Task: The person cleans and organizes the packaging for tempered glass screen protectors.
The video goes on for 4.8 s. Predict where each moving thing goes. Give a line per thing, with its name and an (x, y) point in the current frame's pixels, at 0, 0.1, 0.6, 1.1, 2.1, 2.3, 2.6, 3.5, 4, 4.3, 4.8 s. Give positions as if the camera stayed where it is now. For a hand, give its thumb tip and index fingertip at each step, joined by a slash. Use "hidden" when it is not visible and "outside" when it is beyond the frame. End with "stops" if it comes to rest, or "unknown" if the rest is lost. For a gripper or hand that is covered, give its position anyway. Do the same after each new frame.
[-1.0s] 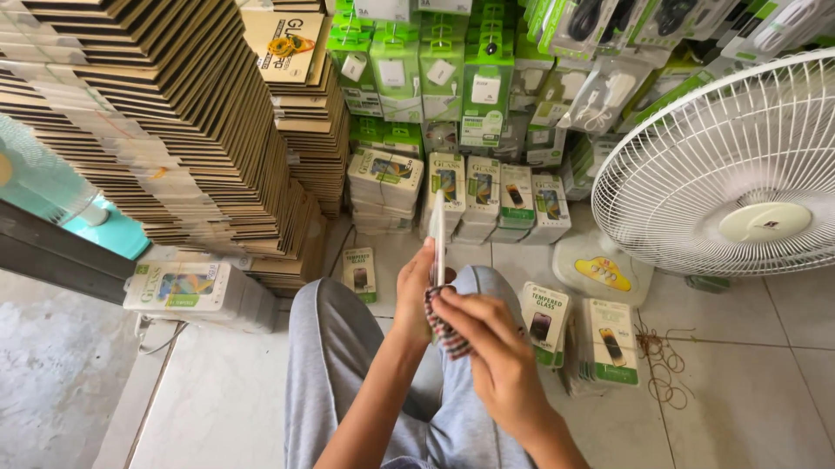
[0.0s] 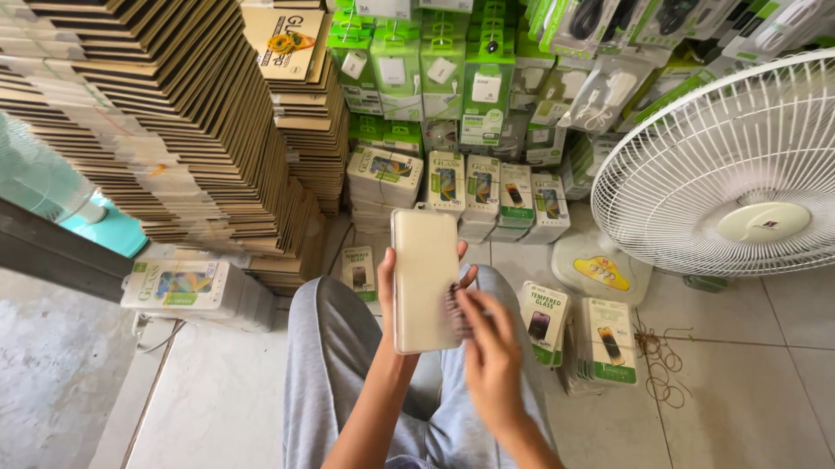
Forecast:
tempered glass package: (425, 280) (426, 277) (470, 312) (466, 320) (350, 243) (328, 238) (346, 258) (350, 263) (359, 265) stops
red checkered cloth: (455, 310) (433, 328) (475, 272) (488, 259) (351, 247) (336, 233) (388, 263) (364, 294) (380, 275) (470, 198) (596, 306)
left hand: (386, 249)/(442, 230) (391, 248)/(440, 230) (443, 271)/(490, 265) (448, 283)/(492, 273) (319, 220)/(315, 197) (308, 226)/(300, 205) (328, 253)/(322, 231) (336, 265)/(319, 248) (364, 249)/(348, 238) (436, 187)/(434, 174) (570, 270)/(568, 261)
right hand: (468, 335)/(457, 295) (446, 355)/(435, 315) (480, 315)/(465, 279) (504, 280)/(494, 240) (339, 241)/(344, 232) (327, 231)/(333, 227) (349, 250)/(353, 248) (352, 278)/(360, 266) (374, 249)/(373, 254) (469, 184)/(474, 171) (600, 288)/(604, 280)

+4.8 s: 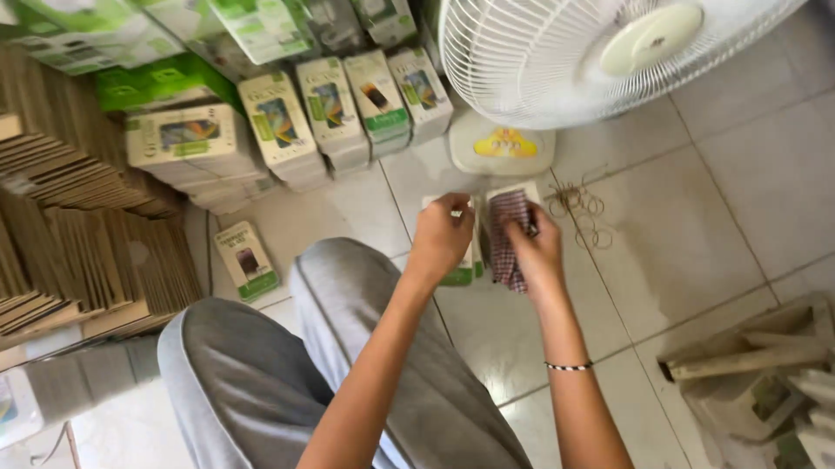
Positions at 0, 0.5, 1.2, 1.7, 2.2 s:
red checkered cloth: (508, 237) (476, 264) (479, 250) (234, 246) (300, 169)
tempered glass package: (453, 248) (448, 227) (427, 203) (297, 300) (237, 324)
left hand: (467, 203)/(462, 189) (441, 242)/(430, 226) (422, 202)/(415, 164) (230, 267)/(327, 216) (161, 298)/(296, 222)
right hand: (506, 215)/(508, 200) (471, 247)/(478, 243) (479, 229)/(477, 214) (282, 242)/(212, 190) (350, 195)/(258, 154)

